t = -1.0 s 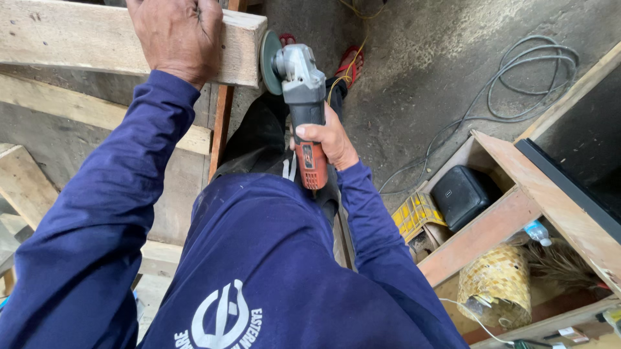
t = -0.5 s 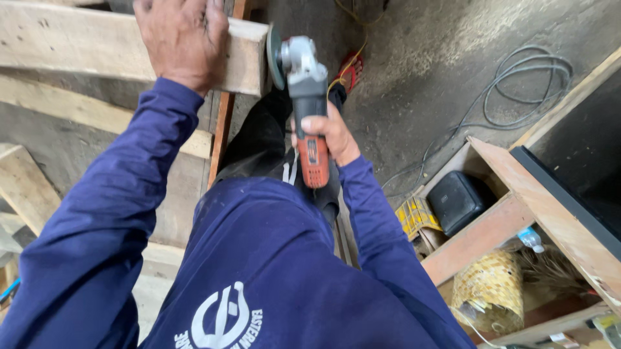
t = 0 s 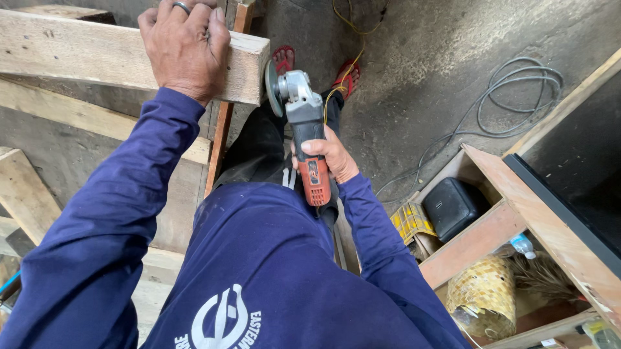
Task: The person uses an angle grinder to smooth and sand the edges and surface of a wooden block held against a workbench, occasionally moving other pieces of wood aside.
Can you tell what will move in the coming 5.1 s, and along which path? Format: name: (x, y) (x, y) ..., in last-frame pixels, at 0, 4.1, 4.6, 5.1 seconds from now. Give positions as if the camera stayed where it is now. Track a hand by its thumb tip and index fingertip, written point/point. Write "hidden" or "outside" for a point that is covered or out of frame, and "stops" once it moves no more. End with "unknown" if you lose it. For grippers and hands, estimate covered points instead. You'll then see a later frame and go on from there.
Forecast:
orange and grey angle grinder: (306, 131) (293, 160) (290, 156) (292, 142)
left hand: (209, 19)/(212, 13) (225, 14)/(214, 24) (219, 20)/(213, 28) (220, 23)/(209, 22)
right hand: (308, 143)/(296, 133) (288, 175)/(284, 157) (285, 171)/(281, 154) (286, 157)/(286, 143)

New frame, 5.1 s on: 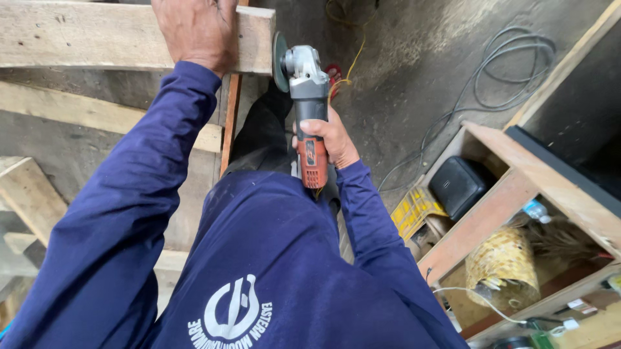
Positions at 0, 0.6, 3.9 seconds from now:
orange and grey angle grinder: (309, 111) (303, 177) (98, 130)
wide pale wooden plank: (112, 36) (92, 86) outside
left hand: outside (168, 109)/(174, 105) outside
right hand: (306, 125)/(300, 116) (295, 195)/(300, 167) (93, 146)/(113, 126)

